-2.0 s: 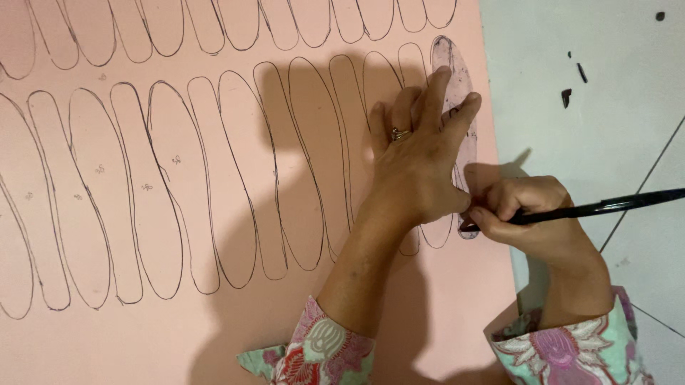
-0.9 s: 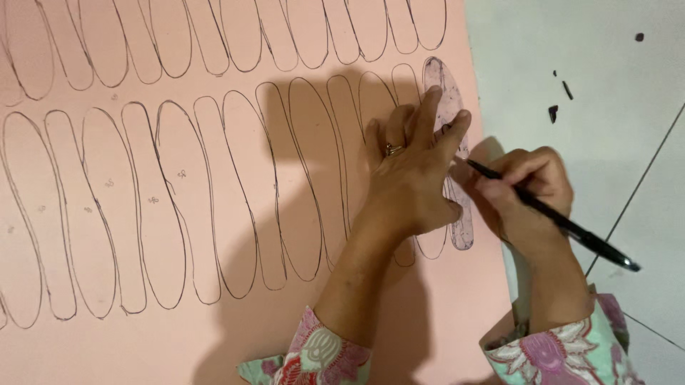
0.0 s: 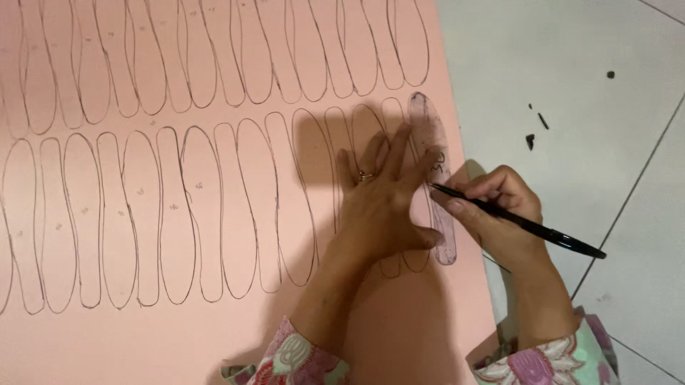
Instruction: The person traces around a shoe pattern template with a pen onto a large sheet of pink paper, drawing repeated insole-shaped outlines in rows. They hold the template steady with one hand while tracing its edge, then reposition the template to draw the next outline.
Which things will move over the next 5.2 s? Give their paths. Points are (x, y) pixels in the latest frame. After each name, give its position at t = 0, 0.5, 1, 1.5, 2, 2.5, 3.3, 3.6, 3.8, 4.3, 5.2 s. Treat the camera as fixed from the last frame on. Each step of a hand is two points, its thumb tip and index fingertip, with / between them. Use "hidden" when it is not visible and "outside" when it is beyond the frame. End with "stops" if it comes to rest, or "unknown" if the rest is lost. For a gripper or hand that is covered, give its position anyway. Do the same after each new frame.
black pen: (517, 220) (546, 218) (540, 224) (543, 233) (535, 236) (522, 232) (534, 215) (540, 152) (541, 172) (542, 183) (536, 183)
left hand: (431, 246)/(434, 153) (433, 255)/(436, 152) (436, 258)/(437, 150) (436, 257)/(438, 150) (436, 258)/(436, 151) (437, 258)/(435, 151) (438, 263)/(436, 155) stops
right hand: (453, 200)/(472, 197) (468, 215)/(492, 229) (460, 221)/(491, 231) (461, 208)/(482, 227) (462, 203)/(477, 216) (454, 199)/(471, 206) (480, 193)/(500, 184) (475, 152)/(496, 165) (469, 178)/(493, 192) (464, 188)/(480, 193) (454, 175)/(472, 182)

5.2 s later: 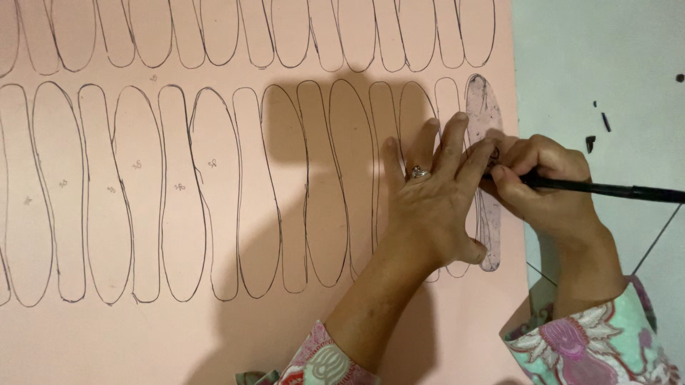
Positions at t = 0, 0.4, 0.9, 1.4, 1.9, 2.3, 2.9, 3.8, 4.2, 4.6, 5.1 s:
black pen: (592, 188) (594, 185) (592, 185) (579, 184) (576, 182) (599, 161) (590, 139) (571, 147) (564, 141) (554, 134) (565, 128)
left hand: (472, 265)/(485, 140) (472, 266)/(484, 143) (472, 264)/(481, 139) (471, 268)/(472, 135) (474, 265)/(473, 138) (471, 261)/(469, 163) (465, 262)/(487, 164) (467, 261)/(488, 166) (468, 263)/(491, 163) (469, 266)/(492, 166) (473, 264)/(476, 151)
right hand: (495, 170)/(517, 180) (494, 162)/(518, 175) (492, 158)/(516, 166) (485, 156)/(509, 160) (484, 156)/(507, 159) (516, 135)/(535, 136) (497, 130)/(518, 142) (481, 128)/(501, 134) (481, 116)/(502, 121) (477, 102)/(501, 106) (488, 99)/(514, 105)

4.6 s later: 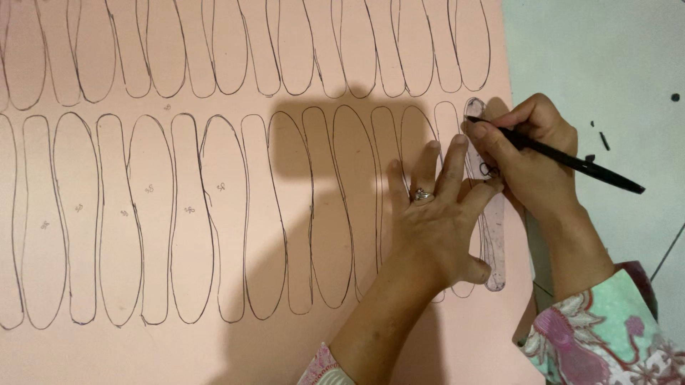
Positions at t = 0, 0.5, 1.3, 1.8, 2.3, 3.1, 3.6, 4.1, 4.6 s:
pale pink insole template marked 38: (490, 194) (490, 194) (490, 194) (490, 193) (489, 187) (532, 258) (520, 265) (523, 262) (526, 238)
black pen: (554, 154) (565, 147) (591, 151) (588, 156) (586, 172) (546, 274) (547, 279) (557, 277) (549, 264)
left hand: (477, 285)/(495, 185) (480, 283)/(478, 171) (486, 285)/(476, 139) (485, 286)/(478, 141) (479, 253)/(470, 126) (437, 147)/(432, 160) (404, 123)/(383, 163) (408, 112)/(400, 154) (425, 109)/(414, 156)
right hand: (477, 124)/(501, 127) (489, 120)/(514, 126) (495, 138)/(519, 153) (492, 160)/(521, 168) (513, 148)/(525, 149) (542, 231)/(552, 215) (521, 235)/(544, 224) (516, 232)/(547, 230) (508, 232)/(520, 231)

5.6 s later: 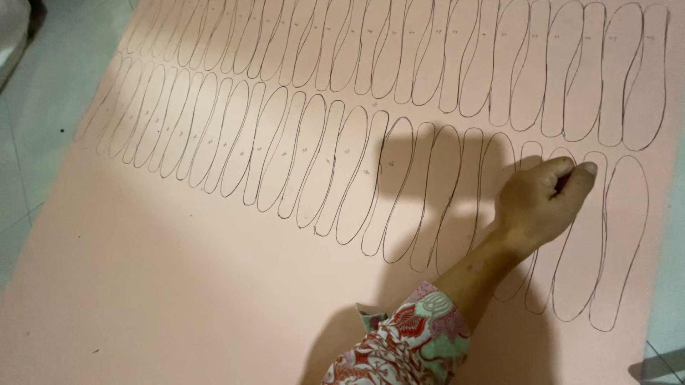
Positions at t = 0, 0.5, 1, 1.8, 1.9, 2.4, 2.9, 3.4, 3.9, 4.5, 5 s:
pale pink insole template marked 38: hidden hidden hidden outside outside (561, 279) (553, 268) hidden hidden (335, 181) (304, 178)
black pen: hidden hidden hidden outside outside (612, 348) (609, 326) hidden hidden hidden (365, 209)
left hand: (593, 167)/(562, 205) (593, 167)/(564, 204) (592, 166)/(566, 201) (596, 170)/(577, 201) (601, 170)/(581, 203) (575, 160)/(558, 195) (448, 161)/(438, 172) (374, 172)/(370, 163) (356, 153)/(346, 191) (266, 138)/(291, 162) (186, 127)/(199, 154)

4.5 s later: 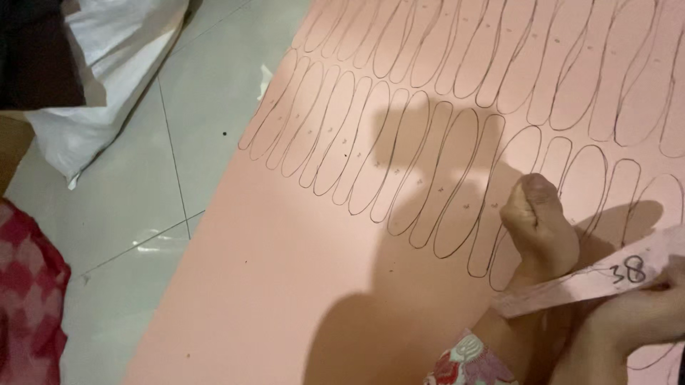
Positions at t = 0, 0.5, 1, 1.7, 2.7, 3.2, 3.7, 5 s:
pale pink insole template marked 38: (615, 277) (571, 267) (526, 266) (503, 276) stops
black pen: hidden (628, 310) (567, 299) (656, 319) outside outside outside outside
left hand: (496, 192)/(517, 223) (380, 158)/(386, 189) (378, 159)/(370, 193) (487, 139)/(468, 180) (476, 134)/(459, 172) stops
right hand: (640, 263)/(642, 262) (625, 255)/(617, 250) (551, 247)/(548, 242) (654, 241)/(626, 235) outside outside outside outside

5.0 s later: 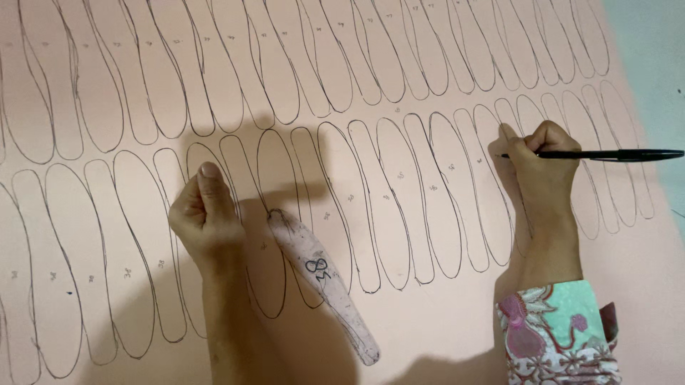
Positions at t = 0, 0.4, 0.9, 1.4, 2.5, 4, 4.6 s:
black pen: (592, 155) (619, 158) (614, 156) (615, 155) (625, 146) (640, 144) (640, 144)
right hand: (511, 133)/(529, 155) (548, 137)/(560, 149) (537, 134)/(553, 153) (534, 131)/(553, 153) (549, 124)/(570, 146) (571, 126)/(591, 142) (576, 128)/(593, 143)

